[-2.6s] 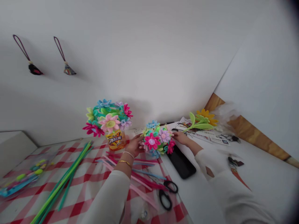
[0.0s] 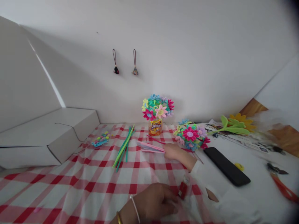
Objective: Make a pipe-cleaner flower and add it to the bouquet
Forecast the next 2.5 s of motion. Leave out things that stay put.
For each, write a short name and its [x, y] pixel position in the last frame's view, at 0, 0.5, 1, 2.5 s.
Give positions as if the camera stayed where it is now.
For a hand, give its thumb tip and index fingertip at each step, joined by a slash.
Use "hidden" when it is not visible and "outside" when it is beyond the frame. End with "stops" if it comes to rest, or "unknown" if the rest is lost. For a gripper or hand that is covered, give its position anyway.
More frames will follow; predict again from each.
bunch of pink and blue pipe cleaners: [160, 149] [163, 142] [156, 122] [156, 177]
left hand: [175, 211]/[182, 209] outside/[140, 203] [160, 143]/[156, 128] [158, 155]/[161, 152]
right hand: [167, 154]/[164, 152] [161, 146]/[162, 144] [155, 133]/[151, 132] [158, 173]/[159, 175]

